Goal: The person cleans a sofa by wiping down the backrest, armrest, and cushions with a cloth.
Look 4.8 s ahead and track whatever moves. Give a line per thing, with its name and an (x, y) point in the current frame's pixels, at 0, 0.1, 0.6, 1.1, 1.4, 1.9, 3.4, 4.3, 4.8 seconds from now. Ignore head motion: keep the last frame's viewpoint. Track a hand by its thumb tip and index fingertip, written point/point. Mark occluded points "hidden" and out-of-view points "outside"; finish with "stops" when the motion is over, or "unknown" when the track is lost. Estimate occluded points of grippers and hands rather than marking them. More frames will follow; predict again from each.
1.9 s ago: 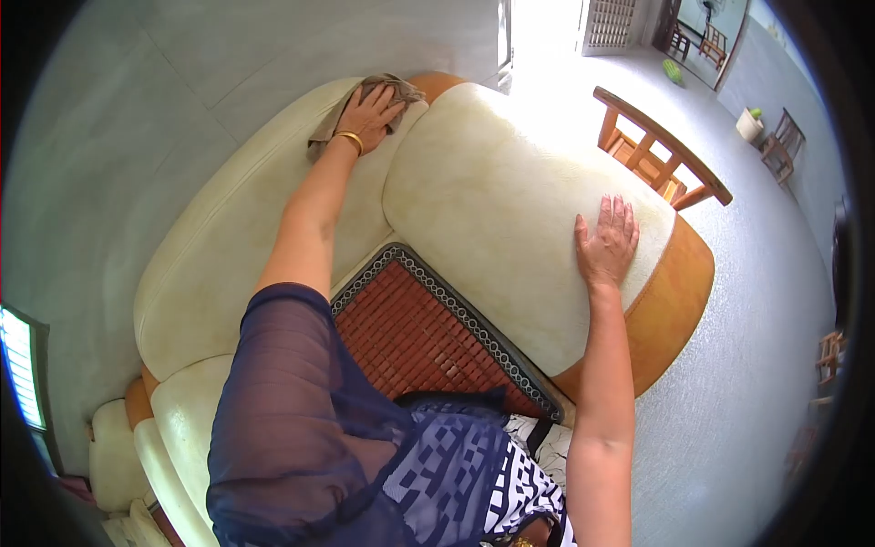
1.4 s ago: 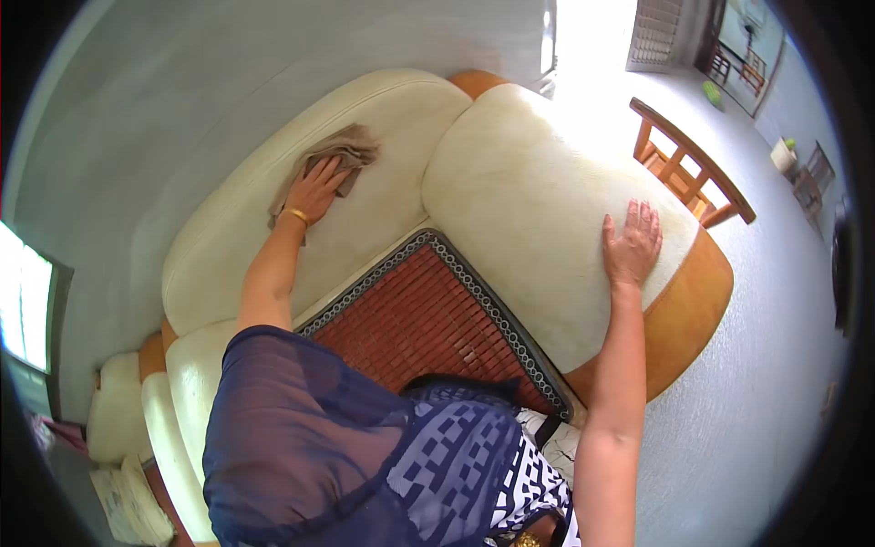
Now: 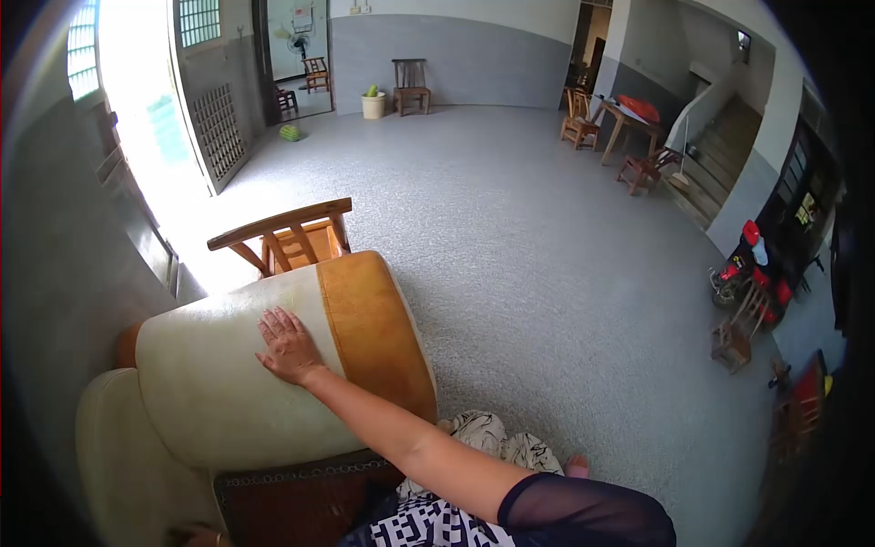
gray-brown cleaning cloth: (187, 535) (157, 509) (138, 411) (152, 430) (178, 472) (193, 490) (153, 421) (205, 483) (223, 536)
left hand: (166, 503)/(149, 512) (166, 490)/(147, 493) (119, 388)/(100, 361) (155, 431)/(140, 407) (186, 492)/(166, 468) (196, 496)/(186, 472) (164, 435)/(152, 414) (222, 496)/(211, 475) (237, 543)/(229, 530)

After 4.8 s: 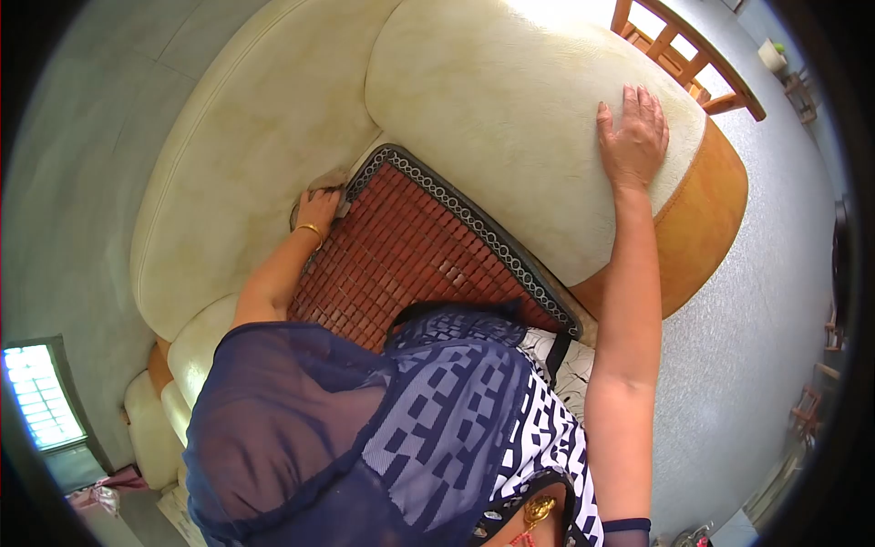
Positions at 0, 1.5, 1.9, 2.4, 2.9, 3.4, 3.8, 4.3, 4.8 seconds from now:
gray-brown cleaning cloth: (324, 194) (292, 211) (431, 132) (613, 305) (704, 325) (689, 247) (741, 163) (727, 208) (738, 237)
left hand: (329, 211)/(336, 194) (291, 190)/(299, 187) (451, 138)/(415, 125) (615, 329)/(628, 289) (676, 232)/(691, 215) (650, 136)/(658, 96) stops
right hand: (603, 105)/(628, 86) (608, 110)/(629, 88) (679, 336)/(692, 322) (625, 347)/(646, 332) (687, 334)/(720, 332) (671, 252)/(685, 225) (738, 135)/(746, 134) (705, 214)/(727, 197) (726, 246)/(745, 238)

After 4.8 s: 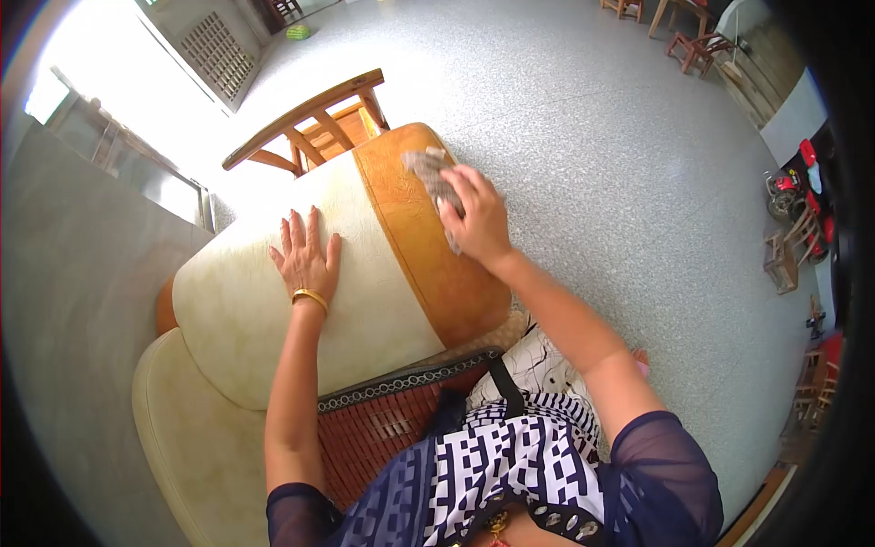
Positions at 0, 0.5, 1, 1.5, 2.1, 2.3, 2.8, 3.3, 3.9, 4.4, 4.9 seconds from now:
gray-brown cleaning cloth: (440, 186) (411, 133) (477, 187) (507, 244) (456, 166) (473, 208) (508, 302) (477, 263) (361, 186) (212, 263) (196, 328)
right hand: (444, 203)/(445, 176) (386, 123)/(397, 114) (479, 192)/(482, 163) (509, 238)/(508, 211) (455, 140)/(452, 134) (469, 186)/(461, 179) (518, 281)/(516, 277) (478, 292)/(483, 256) (343, 179)/(341, 156) (201, 272)/(195, 258) (196, 353)/(185, 348)

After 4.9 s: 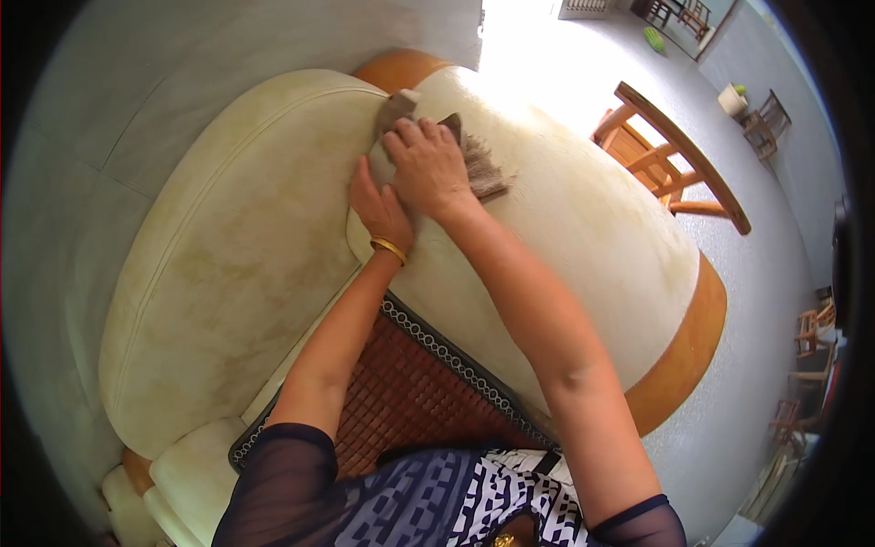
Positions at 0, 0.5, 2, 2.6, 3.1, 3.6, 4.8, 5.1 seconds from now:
gray-brown cleaning cloth: (440, 145) (549, 226) (476, 120) (565, 253) (708, 325) (635, 429) (705, 356) (626, 392)
left hand: (389, 185)/(365, 157) (395, 181)/(383, 157) (395, 185)/(383, 156) (392, 178)/(384, 154) (390, 175)/(382, 153) (391, 175)/(382, 153) (390, 171)/(379, 148) (429, 215)/(413, 181)
right hand: (403, 160)/(398, 138) (527, 242)/(529, 208) (434, 116)/(427, 103) (542, 268)/(541, 242) (707, 327)/(722, 307) (606, 446)/(631, 436) (675, 374)/(704, 358) (586, 403)/(623, 390)

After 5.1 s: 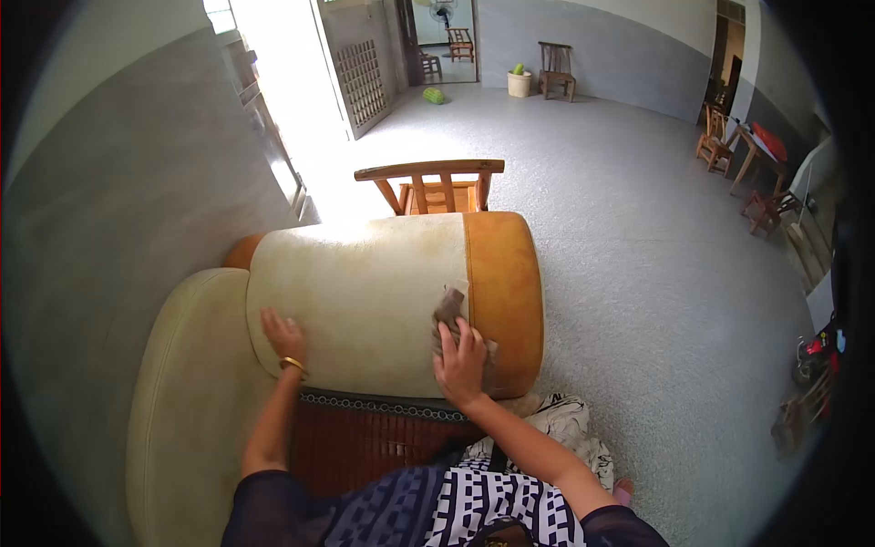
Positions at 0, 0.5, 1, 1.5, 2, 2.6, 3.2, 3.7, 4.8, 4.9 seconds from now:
gray-brown cleaning cloth: (454, 325) (426, 310) (406, 311) (304, 303) (263, 303) (296, 384) (382, 387) (280, 354) (461, 292) (463, 278)
left hand: (288, 320)/(269, 305) (441, 328)/(428, 297) (418, 326)/(412, 299) (305, 295)/(294, 281) (260, 296)/(252, 285) (281, 376)/(274, 380) (376, 381)/(352, 385) (268, 343)/(256, 337) (475, 317)/(483, 291) (479, 302)/(486, 276)
right hand: (436, 354)/(445, 324) (466, 283)/(479, 254) (473, 281)/(479, 256) unknown

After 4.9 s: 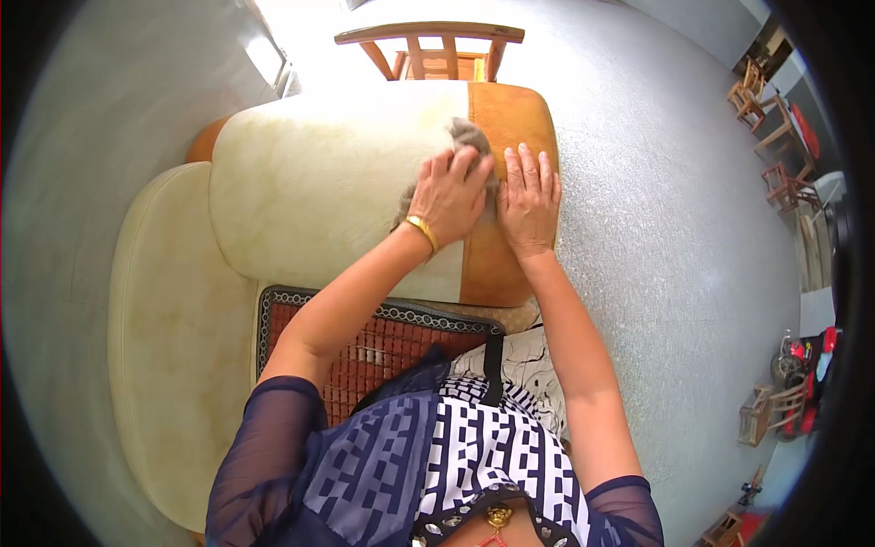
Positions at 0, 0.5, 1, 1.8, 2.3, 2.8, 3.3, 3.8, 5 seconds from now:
gray-brown cleaning cloth: (462, 161) (451, 114) (441, 150) (427, 152) (320, 127) (343, 171) (464, 216) (529, 167) (534, 185)
left hand: (479, 194)/(493, 163) (468, 83)/(460, 79) (453, 160)/(448, 125) (439, 125)/(433, 96) (318, 103)/(308, 91) (345, 163)/(327, 140) (472, 239)/(481, 201) (565, 153)/(570, 133) (561, 168)/(571, 154)
right hand: (503, 182)/(512, 153) (509, 185)/(514, 153) (510, 186)/(517, 155) (510, 186)/(516, 157) (512, 186)/(518, 157) (517, 185)/(519, 158) (529, 246)/(560, 224) (527, 268)/(557, 249) (506, 315)/(548, 273)

